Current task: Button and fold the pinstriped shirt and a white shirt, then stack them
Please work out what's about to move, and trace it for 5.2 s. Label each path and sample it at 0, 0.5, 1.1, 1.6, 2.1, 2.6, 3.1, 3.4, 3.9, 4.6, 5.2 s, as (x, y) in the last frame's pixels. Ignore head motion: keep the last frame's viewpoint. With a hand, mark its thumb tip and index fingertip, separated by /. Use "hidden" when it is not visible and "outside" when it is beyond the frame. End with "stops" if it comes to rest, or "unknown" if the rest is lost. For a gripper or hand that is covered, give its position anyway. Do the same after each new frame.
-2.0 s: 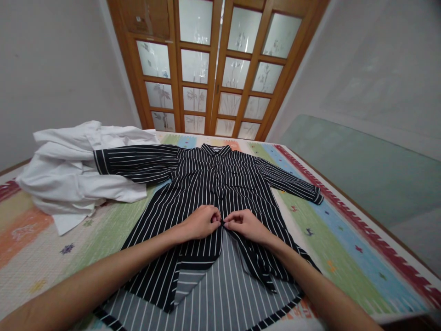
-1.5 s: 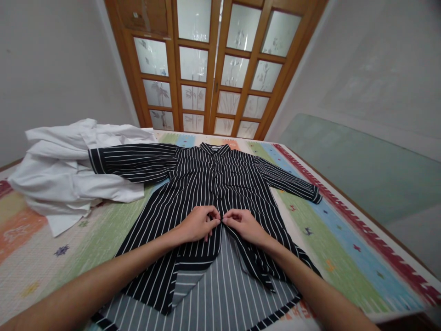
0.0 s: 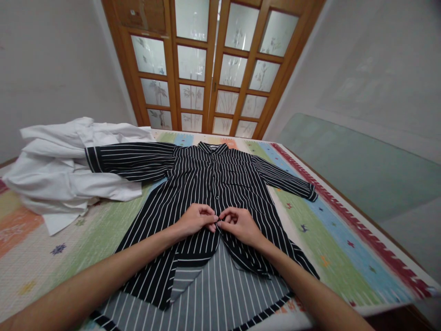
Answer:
left hand: (222, 219)/(216, 220) (220, 219)/(214, 220) (218, 221)/(214, 221) (207, 270)/(207, 258) (213, 260)/(213, 259) (217, 243)/(213, 242) (218, 244)/(211, 234) (217, 244)/(207, 233) (216, 243)/(203, 234) (216, 241)/(209, 238) (216, 241)/(212, 244)
right hand: (217, 224)/(219, 221) (218, 219)/(220, 221) (219, 222)/(216, 220) (224, 263)/(232, 262) (220, 247)/(220, 252) (217, 237)/(215, 243) (215, 234)/(213, 241) (218, 229)/(217, 240) (217, 234)/(213, 237) (213, 241)/(214, 239) (213, 245)/(215, 243)

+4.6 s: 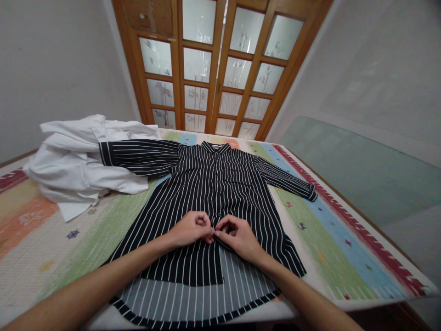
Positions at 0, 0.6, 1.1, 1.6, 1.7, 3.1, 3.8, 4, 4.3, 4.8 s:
left hand: (217, 232)/(211, 230) (218, 232)/(213, 235) (219, 232)/(213, 236) (216, 233)/(210, 235) (215, 234)/(210, 236) (190, 285)/(193, 286) (207, 248)/(202, 242) (188, 181)/(186, 180) (183, 175)/(176, 163) (192, 163)/(184, 166)
right hand: (214, 232)/(216, 231) (215, 237)/(216, 234) (214, 237)/(217, 234) (214, 239)/(217, 234) (214, 239)/(216, 235) (235, 275)/(235, 279) (229, 265)/(235, 273) (254, 246)/(260, 252) (277, 282)/(280, 277) unknown

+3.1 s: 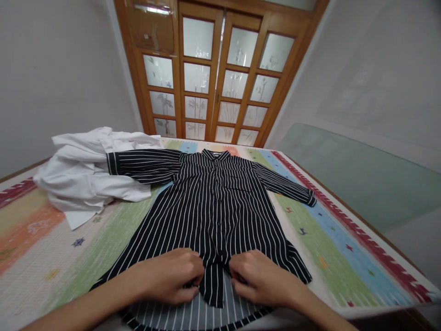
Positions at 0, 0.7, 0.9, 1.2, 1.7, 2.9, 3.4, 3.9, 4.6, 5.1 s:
black pinstriped shirt: (215, 211) (215, 210) (215, 210) (215, 208) (216, 208) (212, 201) stops
left hand: (193, 293)/(195, 294) (209, 255)/(204, 249) (190, 188)/(188, 187) (185, 183)/(178, 171) (193, 171)/(185, 173) (164, 167)/(160, 153) (147, 153)/(142, 152) unknown
right hand: (237, 282)/(237, 287) (230, 272)/(237, 280) (255, 252)/(261, 258) (280, 290)/(283, 285) unknown

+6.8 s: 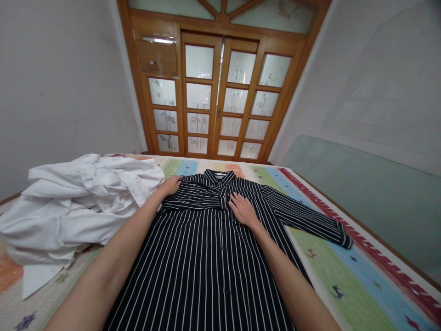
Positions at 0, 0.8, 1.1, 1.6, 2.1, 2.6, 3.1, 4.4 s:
left hand: (179, 181)/(182, 178) (178, 178)/(178, 178) (188, 179)/(186, 176) (209, 192)/(205, 186) (196, 191)/(191, 186) (193, 193)/(188, 186) (208, 197)/(205, 188) (207, 194)/(206, 189)
right hand: (230, 203)/(229, 196) (228, 202)/(229, 195) (225, 203)/(227, 193) (223, 206)/(222, 194) (225, 206)/(218, 202) (222, 207)/(218, 199) (221, 207)/(217, 200) unknown

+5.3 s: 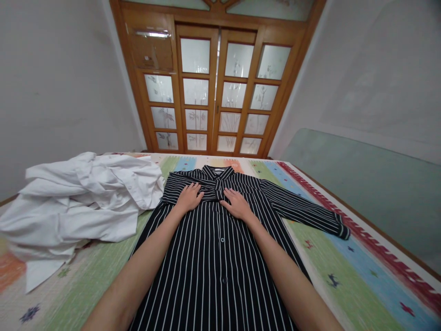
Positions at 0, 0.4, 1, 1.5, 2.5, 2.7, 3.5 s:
left hand: (203, 193)/(201, 186) (202, 195)/(201, 187) (200, 194)/(200, 188) (197, 190)/(195, 184) (188, 189)/(181, 183) stops
right hand: (220, 201)/(222, 191) (221, 200)/(221, 191) (223, 190)/(220, 188) (216, 182)/(215, 176) (214, 188)/(213, 185) (214, 188)/(214, 183) (234, 196)/(238, 188)

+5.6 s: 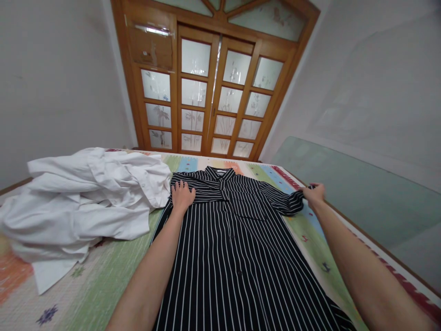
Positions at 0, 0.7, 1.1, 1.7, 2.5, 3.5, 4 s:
left hand: (193, 189)/(185, 183) (192, 189)/(185, 183) (192, 189)/(185, 183) (192, 188)/(185, 182) (192, 188)/(185, 183) (201, 192)/(199, 191) (216, 231)/(215, 212)
right hand: (296, 185)/(307, 181) (228, 191)/(229, 181) (226, 193)/(221, 187) (239, 185)/(240, 180) (248, 191)/(258, 186) (241, 196)/(241, 190) (234, 224)/(235, 205)

